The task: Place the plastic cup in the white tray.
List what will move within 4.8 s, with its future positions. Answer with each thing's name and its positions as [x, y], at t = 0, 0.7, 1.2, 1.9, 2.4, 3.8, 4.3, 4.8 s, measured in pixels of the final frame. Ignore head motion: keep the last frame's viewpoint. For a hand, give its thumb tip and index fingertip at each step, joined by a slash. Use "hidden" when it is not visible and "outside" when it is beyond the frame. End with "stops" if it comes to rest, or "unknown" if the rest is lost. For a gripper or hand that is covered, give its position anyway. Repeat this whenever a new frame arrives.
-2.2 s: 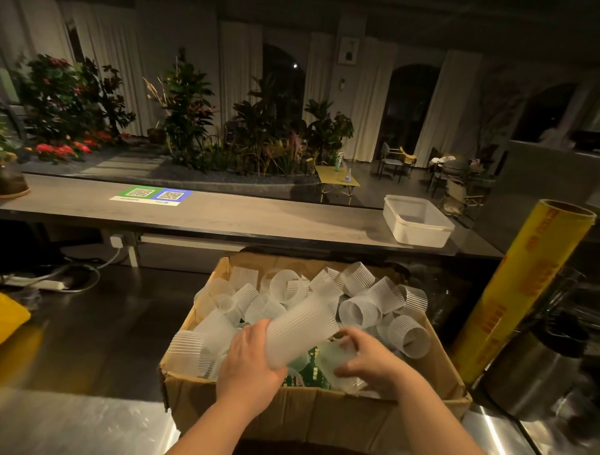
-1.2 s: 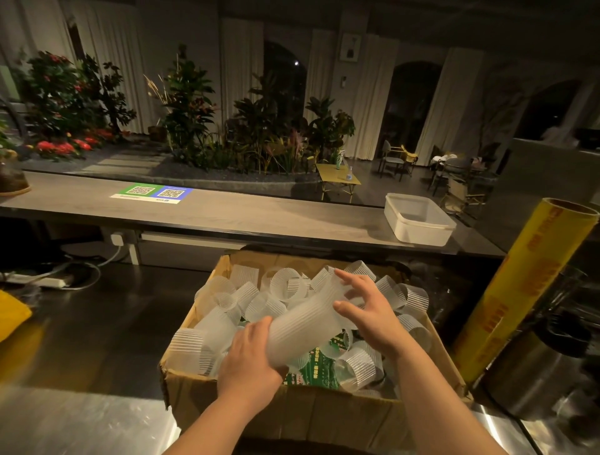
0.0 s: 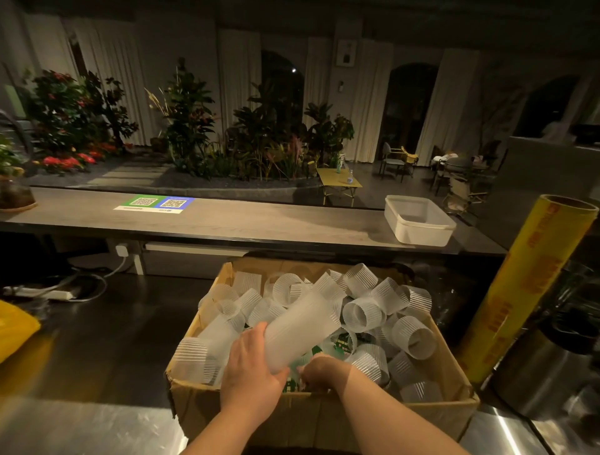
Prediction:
tall stack of ribbed plastic cups: [297, 332] [302, 331] [303, 331] [302, 331] [303, 332] outside outside outside
ribbed clear plastic cup: hidden [361, 322] [328, 304] hidden hidden hidden hidden hidden
ribbed clear plastic cup: [367, 366] [367, 366] [367, 366] [353, 371] [365, 311] hidden hidden hidden
left hand: [292, 361]/[264, 319] [291, 363]/[269, 320] [288, 367]/[269, 320] [292, 362]/[269, 320] [293, 363]/[274, 321] outside outside [193, 410]/[199, 421]
right hand: [297, 369]/[306, 379] [370, 300]/[360, 304] [324, 280]/[320, 278] [362, 355]/[365, 358] [383, 289]/[372, 294] outside/[261, 436] outside/[240, 434] outside/[236, 436]

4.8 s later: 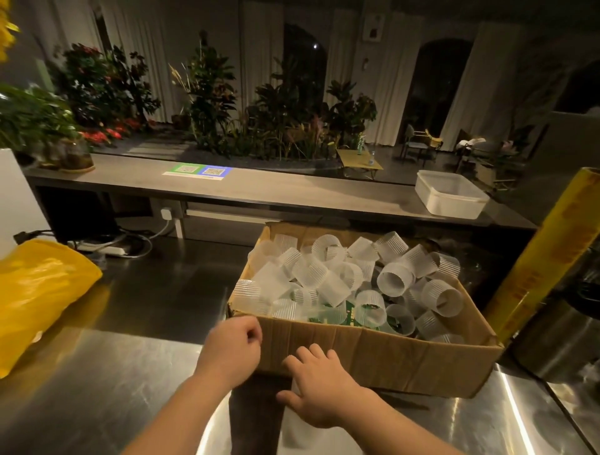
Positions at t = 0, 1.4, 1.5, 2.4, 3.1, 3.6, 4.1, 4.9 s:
tall stack of ribbed plastic cups: [302, 417] hidden hidden [316, 358] stops
short stack of ribbed plastic cups: hidden [278, 260] [278, 264] [264, 265] [282, 271] [291, 276] [270, 269] [283, 279]
ribbed clear plastic cup: hidden hidden hidden hidden hidden hidden [299, 298] [315, 285]
left hand: [254, 336]/[261, 342] [273, 257]/[273, 251] [280, 259]/[269, 247] [284, 261]/[254, 252] [299, 274]/[277, 252] [310, 278]/[286, 252] [285, 267]/[260, 255] [297, 275]/[282, 261]
right hand: [278, 390]/[286, 363] [319, 269]/[327, 251] [308, 264]/[314, 251] [290, 307]/[297, 304] [320, 279]/[321, 267] [307, 267]/[305, 259] [291, 298]/[304, 288] [320, 291]/[315, 292]

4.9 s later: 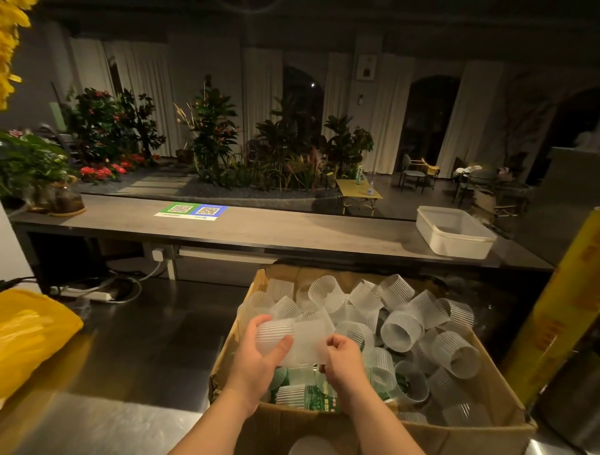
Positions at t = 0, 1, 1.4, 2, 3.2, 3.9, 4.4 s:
short stack of ribbed plastic cups: [275, 340] [275, 331] [275, 334] [273, 332] [292, 347] [273, 327] [283, 333]
ribbed clear plastic cup: hidden hidden [308, 327] [338, 321] [319, 348] hidden hidden
ribbed clear plastic cup: hidden hidden hidden hidden hidden [327, 354] [322, 324]
left hand: [290, 336]/[274, 316] [289, 328]/[262, 310] [287, 329]/[262, 312] [286, 330]/[262, 311] [310, 356]/[285, 321] [294, 332]/[255, 312] [303, 347]/[267, 312]
right hand: [317, 350]/[311, 351] [327, 347]/[310, 313] [305, 336]/[306, 330] [339, 318]/[341, 327] [312, 359]/[304, 361] [341, 326]/[339, 331] [332, 326]/[325, 331]

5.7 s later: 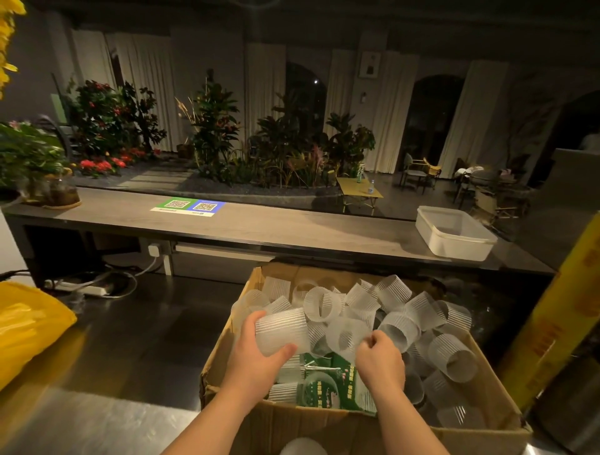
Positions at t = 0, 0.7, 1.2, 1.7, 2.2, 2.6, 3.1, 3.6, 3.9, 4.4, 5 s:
short stack of ribbed plastic cups: [282, 333] [301, 348] [288, 339] [287, 336] [286, 333] [298, 348] [296, 343] [289, 335] [288, 334] [301, 352] [309, 353]
ribbed clear plastic cup: [349, 338] [326, 348] hidden hidden hidden hidden hidden hidden hidden hidden hidden
ribbed clear plastic cup: hidden hidden [315, 403] [304, 398] [322, 374] [339, 343] [321, 342] hidden hidden hidden hidden
ribbed clear plastic cup: hidden hidden hidden hidden hidden [329, 375] [329, 375] [331, 361] [348, 343] [334, 353] hidden
left hand: [292, 343]/[265, 309] [303, 366]/[287, 324] [295, 348]/[269, 315] [293, 347]/[268, 314] [292, 343]/[267, 314] [305, 361]/[284, 322] [303, 354]/[277, 320] [295, 344]/[269, 318] [293, 342]/[268, 317] [298, 367]/[288, 324] [312, 365]/[293, 328]
right hand: [366, 342]/[359, 348] [321, 353]/[314, 355] [323, 400]/[325, 395] [314, 403]/[323, 402] [325, 371]/[325, 360] [351, 345]/[344, 327] [339, 340]/[330, 332] [337, 337]/[333, 348] [354, 327]/[345, 333] [328, 371]/[325, 373] [384, 334]/[400, 322]

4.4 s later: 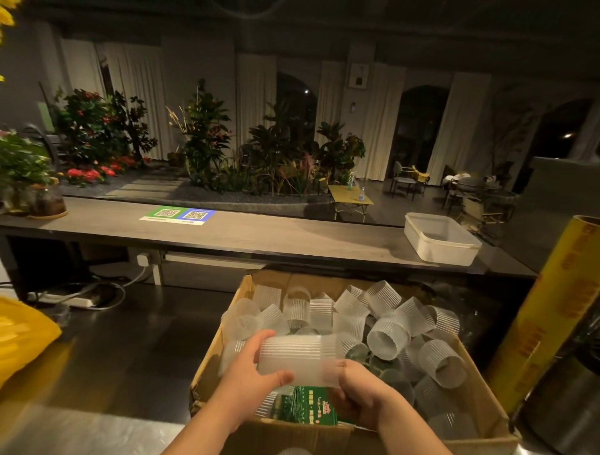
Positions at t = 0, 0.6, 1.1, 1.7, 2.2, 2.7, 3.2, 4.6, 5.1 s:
short stack of ribbed plastic cups: [292, 360] [299, 361] [297, 353] [292, 350] [296, 355] [297, 357] [299, 360] [300, 353] [305, 361]
ribbed clear plastic cup: [388, 338] [385, 335] [378, 339] [330, 343] hidden hidden hidden hidden hidden
ribbed clear plastic cup: hidden hidden hidden hidden hidden [376, 407] [348, 407] [335, 337] hidden
left hand: [289, 375]/[279, 332] [303, 373]/[283, 336] [299, 364]/[279, 328] [296, 362]/[274, 328] [299, 368]/[277, 333] [301, 368]/[279, 336] [303, 370]/[280, 337] [304, 372]/[279, 344] [310, 389]/[291, 345]
right hand: [318, 379]/[316, 381] [374, 339]/[390, 327] [389, 340]/[388, 347] [340, 341]/[336, 331] [349, 338]/[334, 340] [374, 414]/[383, 396] [349, 411]/[338, 401] [344, 339]/[331, 341] [365, 332]/[364, 324]

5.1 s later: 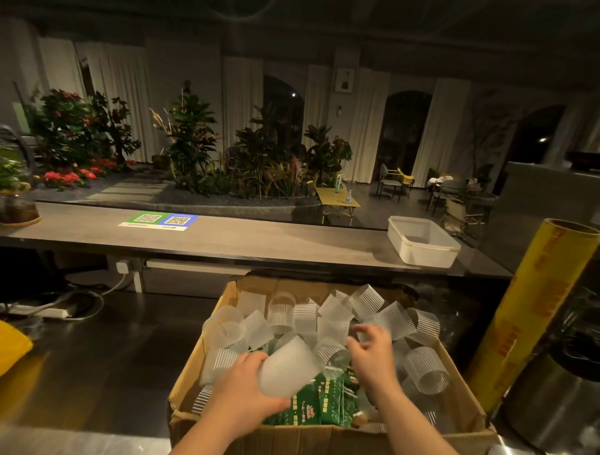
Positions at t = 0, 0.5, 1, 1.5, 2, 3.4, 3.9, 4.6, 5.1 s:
short stack of ribbed plastic cups: [288, 368] [280, 358] [284, 360] [279, 359] [283, 362] [289, 366] [291, 378] [284, 362] [297, 375]
ribbed clear plastic cup: [373, 330] [361, 339] [304, 345] hidden hidden hidden hidden hidden hidden
ribbed clear plastic cup: hidden hidden hidden [341, 342] [328, 340] hidden hidden hidden hidden
ribbed clear plastic cup: hidden hidden hidden hidden hidden [341, 350] [312, 373] hidden hidden
ribbed clear plastic cup: hidden hidden hidden hidden hidden [334, 418] [334, 418] [331, 380] [335, 371]
left hand: [292, 397]/[273, 352] [281, 392]/[269, 338] [278, 396]/[270, 342] [286, 388]/[266, 342] [284, 391]/[269, 339] [287, 396]/[277, 338] [284, 408]/[284, 348] [283, 390]/[268, 339] [286, 401]/[288, 343]
right hand: [348, 336]/[347, 328] [374, 325]/[379, 327] [311, 345]/[309, 351] [350, 342]/[361, 334] [334, 344]/[335, 350] [349, 344]/[339, 339] [316, 372]/[309, 368] [328, 365]/[330, 352] [324, 373]/[313, 370]

